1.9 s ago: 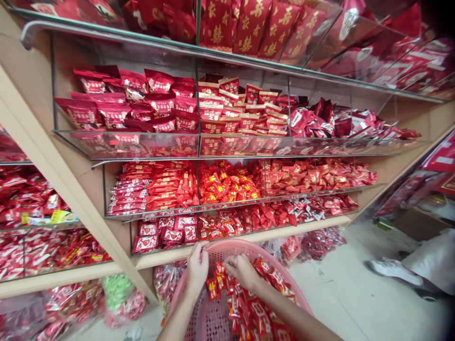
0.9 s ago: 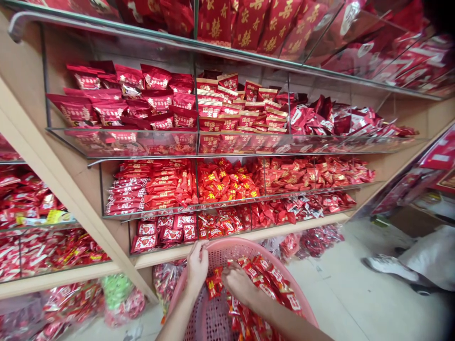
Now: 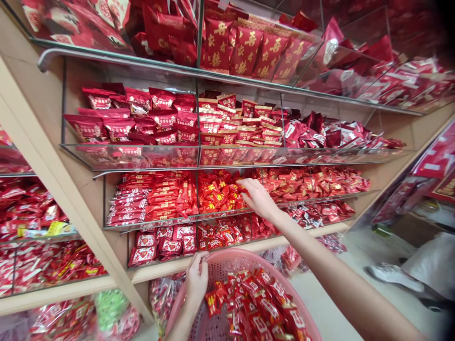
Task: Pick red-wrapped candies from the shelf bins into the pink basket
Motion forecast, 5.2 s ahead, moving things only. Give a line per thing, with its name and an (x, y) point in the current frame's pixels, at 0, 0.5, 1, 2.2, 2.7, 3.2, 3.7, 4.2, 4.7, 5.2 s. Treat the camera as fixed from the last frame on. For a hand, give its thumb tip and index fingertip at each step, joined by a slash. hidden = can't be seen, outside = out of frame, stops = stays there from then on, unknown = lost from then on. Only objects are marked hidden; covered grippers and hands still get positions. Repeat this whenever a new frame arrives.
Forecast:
pink plastic basket: (241, 301) (241, 301) (242, 309) (241, 306) (241, 301) (241, 299) (242, 302) (242, 314) (243, 313) (241, 303)
red and yellow wrapped candy: hidden (236, 186) (240, 215) (221, 292) hidden hidden hidden hidden hidden hidden
red and yellow wrapped candy: hidden hidden hidden hidden hidden (238, 185) (241, 185) (221, 288) (219, 291) hidden
right hand: (243, 193)/(235, 184) (237, 192)/(232, 183) (240, 224)/(240, 211) (219, 313)/(214, 305) (243, 199)/(239, 195) (245, 190)/(238, 187) (242, 189)/(240, 182) (223, 293)/(221, 283) (222, 308)/(217, 305) (220, 298)/(219, 288)

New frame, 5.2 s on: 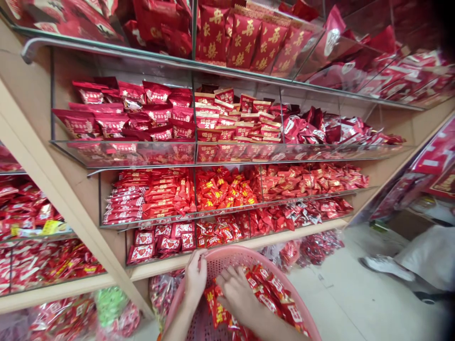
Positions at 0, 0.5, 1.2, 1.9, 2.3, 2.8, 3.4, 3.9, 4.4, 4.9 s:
pink plastic basket: (240, 299) (240, 298) (240, 303) (240, 313) (241, 310) (239, 299) (239, 295) (240, 299) (238, 305) (238, 304)
red and yellow wrapped candy: hidden (254, 197) (259, 195) (214, 322) (219, 325) hidden hidden hidden hidden hidden
red and yellow wrapped candy: hidden hidden hidden hidden hidden hidden (235, 197) (239, 197) (227, 269) (210, 278)
right hand: (219, 295)/(217, 285) (257, 196)/(256, 193) (262, 191)/(262, 196) (220, 324)/(219, 328) (223, 324)/(222, 326) (220, 254)/(221, 258) (237, 202)/(235, 195) (239, 200)/(241, 197) (224, 266)/(225, 264) (208, 283)/(210, 280)

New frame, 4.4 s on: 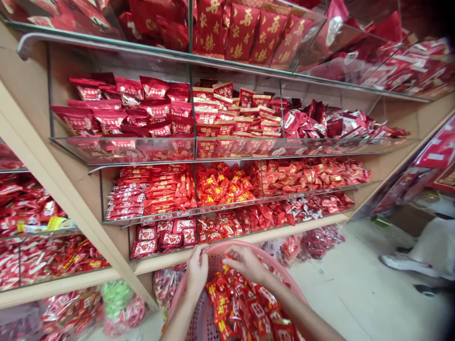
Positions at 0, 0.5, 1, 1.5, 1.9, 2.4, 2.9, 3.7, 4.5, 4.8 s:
red and yellow wrapped candy: (227, 262) (211, 272) hidden hidden hidden hidden hidden hidden hidden hidden
red and yellow wrapped candy: hidden hidden hidden hidden (228, 196) (237, 192) (223, 258) (221, 274) hidden hidden
right hand: (224, 260)/(226, 258) (209, 276)/(211, 274) (214, 276)/(212, 268) (231, 212)/(228, 214) (231, 197)/(229, 198) (241, 190)/(238, 192) (231, 251)/(231, 259) (229, 274)/(225, 279) (235, 192)/(233, 191) (233, 193)/(232, 194)

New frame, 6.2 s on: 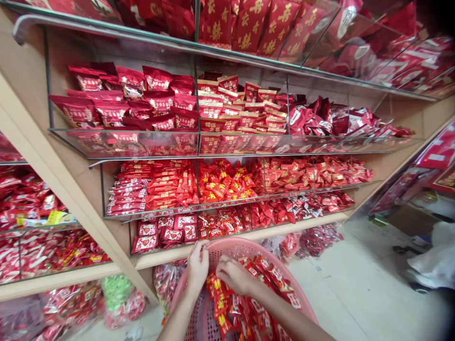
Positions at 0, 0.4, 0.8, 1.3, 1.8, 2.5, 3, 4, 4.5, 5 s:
pink plastic basket: (240, 296) (241, 296) (241, 293) (240, 288) (240, 282) (240, 284) (240, 297) (240, 289) (239, 285) (239, 284)
red and yellow wrapped candy: (215, 278) (205, 301) stops
red and yellow wrapped candy: hidden hidden hidden hidden (225, 181) (239, 176) (228, 238) (215, 279) hidden hidden
right hand: (219, 272)/(219, 280) (207, 291)/(205, 297) unknown

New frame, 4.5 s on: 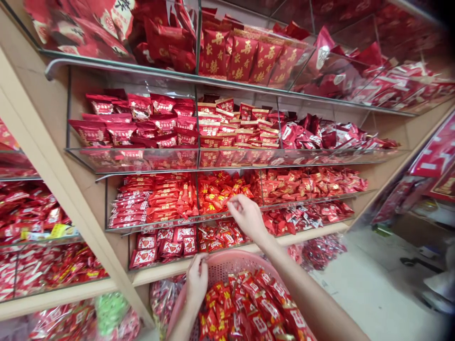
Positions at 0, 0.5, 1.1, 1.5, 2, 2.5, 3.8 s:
pink plastic basket: (240, 302) (240, 300) (241, 304) (241, 310) (244, 316) (242, 316) (240, 300)
red and yellow wrapped candy: hidden (226, 189) (230, 192) (243, 206) (216, 290) hidden hidden
right hand: (228, 204)/(227, 206) (223, 192)/(225, 185) (227, 189)/(227, 188) (247, 206)/(245, 201) (220, 278)/(222, 282) unknown

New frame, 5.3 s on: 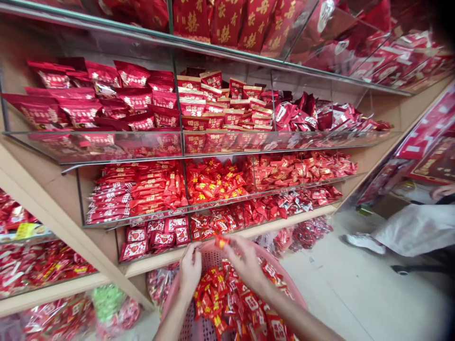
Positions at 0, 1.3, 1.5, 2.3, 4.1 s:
pink plastic basket: (232, 296) (232, 293) (235, 289) (233, 286) (231, 290)
right hand: (227, 245)/(223, 238) (216, 240)/(216, 238) (234, 185)/(229, 181) (217, 185)/(221, 191) unknown

